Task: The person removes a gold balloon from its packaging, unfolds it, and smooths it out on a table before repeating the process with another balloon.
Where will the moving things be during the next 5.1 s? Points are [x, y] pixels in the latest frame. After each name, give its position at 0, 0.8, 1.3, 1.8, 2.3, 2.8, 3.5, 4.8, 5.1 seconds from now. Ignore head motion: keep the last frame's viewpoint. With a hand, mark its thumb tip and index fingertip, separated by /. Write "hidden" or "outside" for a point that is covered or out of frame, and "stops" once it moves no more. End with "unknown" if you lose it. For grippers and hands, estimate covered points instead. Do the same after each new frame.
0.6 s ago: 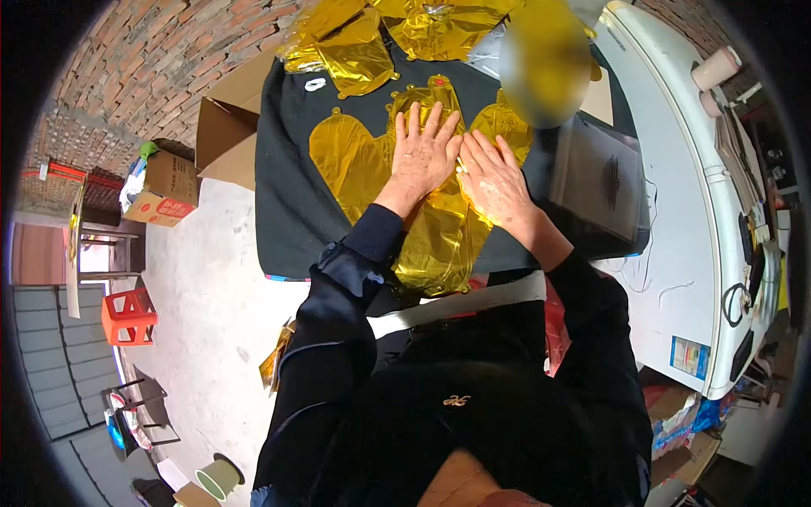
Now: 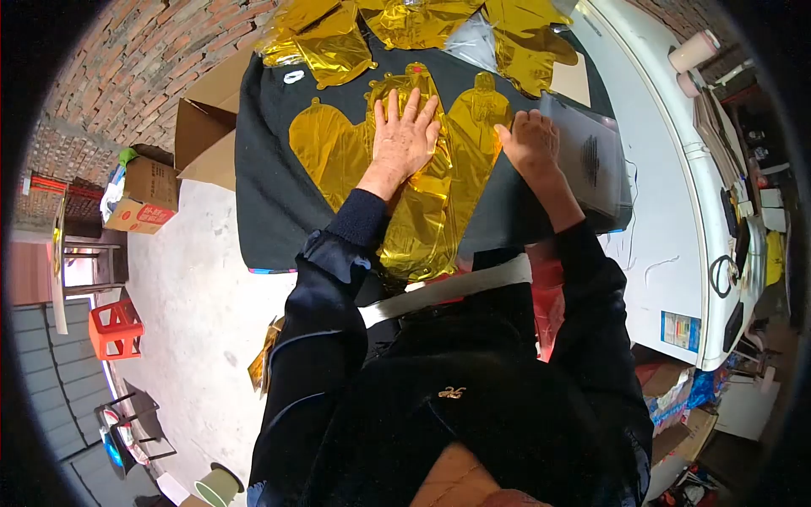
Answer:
gold foil balloon: [408, 171] [402, 177] [400, 178] [399, 173] [397, 174] [396, 172] [393, 177] stops
left hand: [435, 125]/[433, 96] [442, 138]/[434, 102] [435, 138]/[435, 104] [422, 122]/[418, 92] [390, 100]/[375, 101] [405, 97]/[393, 77] [434, 130]/[442, 103] [430, 122]/[425, 97] [401, 166]/[413, 141]
right hand: [502, 129]/[515, 120] [468, 133]/[466, 114] [435, 180]/[441, 139] [430, 185]/[440, 141] [429, 184]/[438, 142] [429, 184]/[437, 141] [437, 232]/[435, 190] [447, 170]/[435, 146] [444, 171]/[434, 146]

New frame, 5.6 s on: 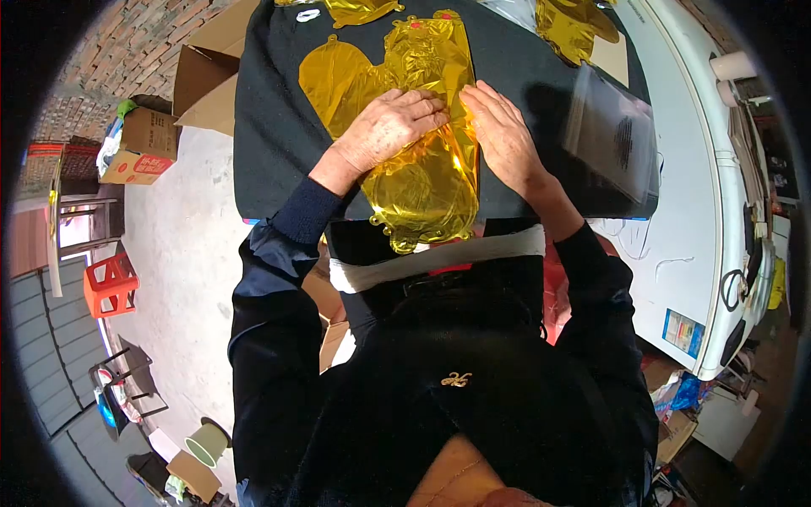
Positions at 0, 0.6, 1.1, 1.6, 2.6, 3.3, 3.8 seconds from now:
left hand: [423, 130]/[445, 114] [419, 129]/[434, 112] [430, 119]/[439, 100] [457, 93]/[467, 64] [452, 106]/[458, 67] [330, 121]/[303, 112] [334, 101]/[321, 103]
right hand: [476, 125]/[465, 94] [468, 131]/[458, 98] [460, 145]/[457, 111] [458, 147]/[456, 109] [417, 78]/[434, 42] [415, 89]/[418, 69] [416, 91]/[418, 68]

